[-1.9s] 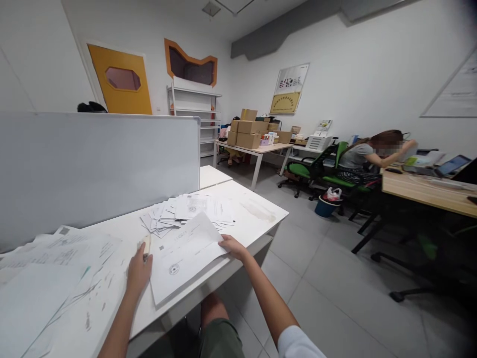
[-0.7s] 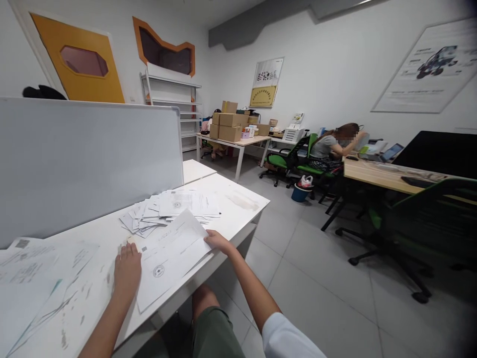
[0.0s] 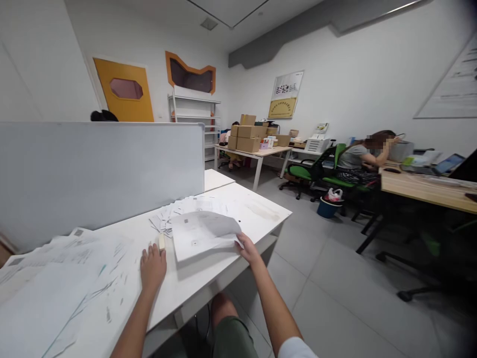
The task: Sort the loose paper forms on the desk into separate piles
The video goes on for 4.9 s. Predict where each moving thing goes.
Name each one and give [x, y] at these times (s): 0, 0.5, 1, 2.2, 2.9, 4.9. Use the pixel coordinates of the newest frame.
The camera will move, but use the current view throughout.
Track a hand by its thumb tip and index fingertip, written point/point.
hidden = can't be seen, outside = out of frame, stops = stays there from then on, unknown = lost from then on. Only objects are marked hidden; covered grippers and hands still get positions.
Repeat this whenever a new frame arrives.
white form with round seal: [205, 234] [156, 234] hidden [60, 307] stops
printed form with QR code and seal: [216, 206] [216, 206] [216, 206] [230, 215] [228, 215] hidden
left hand: [163, 251]/[155, 244] [166, 261]/[160, 254] [166, 262]/[165, 254] [162, 253]/[161, 251] stops
right hand: [235, 234]/[232, 231] [176, 238]/[174, 233] unknown

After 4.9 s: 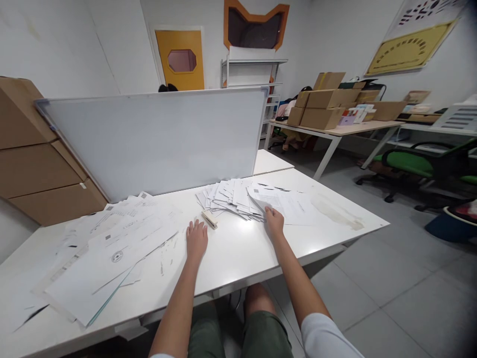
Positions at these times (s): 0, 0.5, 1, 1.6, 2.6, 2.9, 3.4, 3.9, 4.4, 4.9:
printed form with QR code and seal: hidden [249, 244] [243, 261] [228, 252] [239, 245] [248, 249] [251, 237] [245, 237] [245, 241] [251, 243]

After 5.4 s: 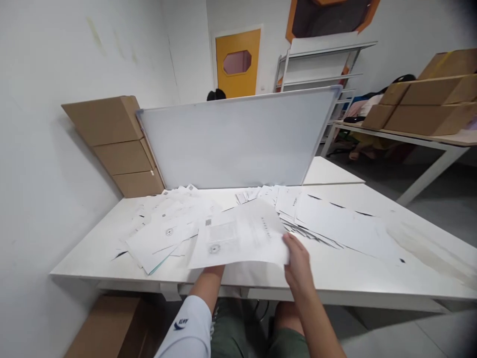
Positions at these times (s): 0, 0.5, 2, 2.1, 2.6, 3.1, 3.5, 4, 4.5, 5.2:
printed form with QR code and seal: [240, 236] [181, 217] [164, 211] stops
blank white sheets: hidden hidden [345, 224] [337, 226] [304, 264] [287, 278] [281, 289] [281, 291] [290, 292] [288, 288]
right hand: [283, 236]/[283, 232] [223, 215]/[218, 210] [308, 224]/[308, 220] [316, 229]/[312, 225] [376, 264]/[383, 252] [348, 305]/[353, 295] [350, 311]/[347, 300] [349, 308]/[347, 301] [363, 315]/[362, 309] [361, 315]/[358, 311]

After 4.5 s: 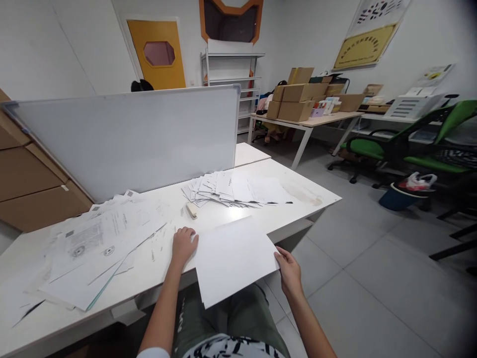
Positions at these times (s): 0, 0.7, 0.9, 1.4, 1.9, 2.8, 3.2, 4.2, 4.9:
blank white sheets: [235, 260] [233, 258] [233, 257] [234, 259] [237, 248] [250, 242] [252, 248] [248, 240] [248, 233]
small cream stapler: [192, 210] [192, 210] [192, 210] [192, 210] [192, 210] [192, 210] [196, 223] [199, 226] [199, 226]
left hand: [195, 235]/[195, 236] [196, 234]/[195, 236] [195, 234]/[195, 237] [194, 235]/[195, 236] [196, 230]/[196, 226] [192, 224]/[200, 213] [195, 221]/[199, 215] [197, 221]/[198, 214] [198, 221]/[203, 214]
right hand: [276, 252]/[276, 249] [275, 253]/[275, 250] [274, 252]/[275, 250] [276, 251]/[275, 249] [234, 268]/[235, 277] [244, 262]/[245, 273] [244, 268]/[246, 275] [241, 265]/[243, 274] [243, 255]/[246, 264]

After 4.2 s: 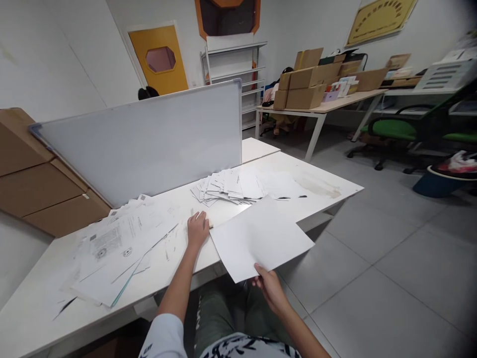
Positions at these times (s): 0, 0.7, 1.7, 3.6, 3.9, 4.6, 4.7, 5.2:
blank white sheets: [259, 238] [260, 231] [271, 240] [127, 232] [104, 253] stops
left hand: [207, 220]/[208, 214] [207, 220]/[212, 213] [215, 227]/[215, 219] [220, 234]/[214, 218] [216, 228]/[212, 213] [214, 226]/[211, 213] stops
right hand: [253, 263]/[256, 272] [255, 252]/[258, 262] [258, 269]/[268, 279] [133, 231]/[133, 230] [186, 210]/[185, 205] [250, 200]/[266, 194] [250, 203]/[264, 194] [265, 204]/[263, 200]

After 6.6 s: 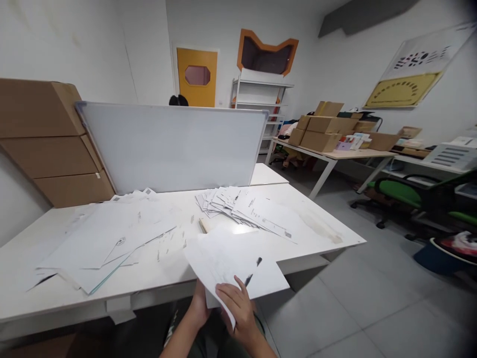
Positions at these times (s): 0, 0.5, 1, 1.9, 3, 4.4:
white sheets with black edge smudges: [235, 267] [282, 258] [250, 273] [241, 260] [266, 248] [262, 249]
left hand: [208, 271]/[220, 269] [206, 284]/[210, 277] [204, 280]/[214, 278] [212, 279]/[215, 279] [221, 262]/[224, 268] [204, 235]/[211, 231]
right hand: [225, 311]/[216, 294] [334, 303]/[335, 299] [235, 316]/[216, 284] [281, 294]/[284, 281] [239, 281]/[238, 295] [237, 282]/[234, 298]

